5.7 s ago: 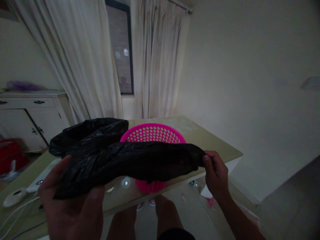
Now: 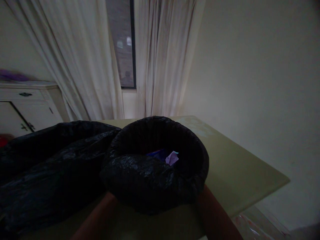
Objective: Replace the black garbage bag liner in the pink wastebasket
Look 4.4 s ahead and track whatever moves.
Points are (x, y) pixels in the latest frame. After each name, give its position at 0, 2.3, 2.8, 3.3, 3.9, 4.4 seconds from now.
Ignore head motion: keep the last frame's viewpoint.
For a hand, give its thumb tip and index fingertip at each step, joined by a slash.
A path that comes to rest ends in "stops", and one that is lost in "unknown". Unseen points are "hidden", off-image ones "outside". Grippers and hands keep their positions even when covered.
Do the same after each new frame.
black garbage bag: hidden hidden (172, 151) (168, 154) (161, 153) (153, 153)
pink plastic wastebasket: hidden hidden (172, 162) (156, 174) stops

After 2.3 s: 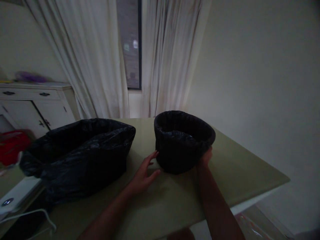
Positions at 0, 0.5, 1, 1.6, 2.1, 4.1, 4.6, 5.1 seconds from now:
black garbage bag: hidden (176, 147) (173, 150) (167, 149) (160, 148) (157, 147) (153, 143) (156, 146)
pink plastic wastebasket: hidden (175, 151) (162, 158) stops
left hand: (158, 170)/(156, 151) (159, 172)/(153, 153) (155, 176)/(151, 174) (143, 165)/(144, 164) (138, 162)/(138, 158) (145, 168)/(144, 161) unknown

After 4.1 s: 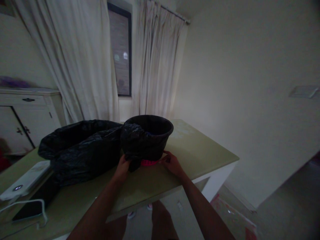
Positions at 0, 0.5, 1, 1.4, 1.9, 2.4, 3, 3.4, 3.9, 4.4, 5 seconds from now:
black garbage bag: (146, 140) (143, 138) (145, 140) (151, 151) (150, 141) (151, 138) (146, 135) (149, 140) (155, 133) (155, 137) (146, 140)
right hand: (159, 161)/(162, 152) (161, 161)/(161, 153) (161, 160)/(163, 150) (175, 147)/(170, 147) (173, 124)/(173, 122) (173, 126)/(176, 131) (146, 93)/(142, 87) (192, 100)/(190, 94) (206, 111)/(200, 105) (183, 107)/(186, 95) (140, 127)/(137, 129)

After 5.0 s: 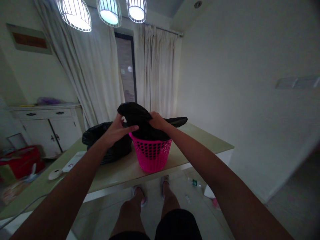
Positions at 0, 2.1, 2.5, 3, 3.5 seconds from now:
black garbage bag: (149, 127) (153, 128) (154, 129) (153, 132) (151, 132)
left hand: (139, 126)/(132, 110) (154, 117)/(144, 115) (149, 108)/(151, 118) (150, 116)/(151, 121) (143, 115)/(145, 118)
right hand: (145, 120)/(143, 122) (149, 125)/(145, 121) (151, 111)/(152, 119) (151, 125)/(152, 126) (146, 131)/(147, 125)

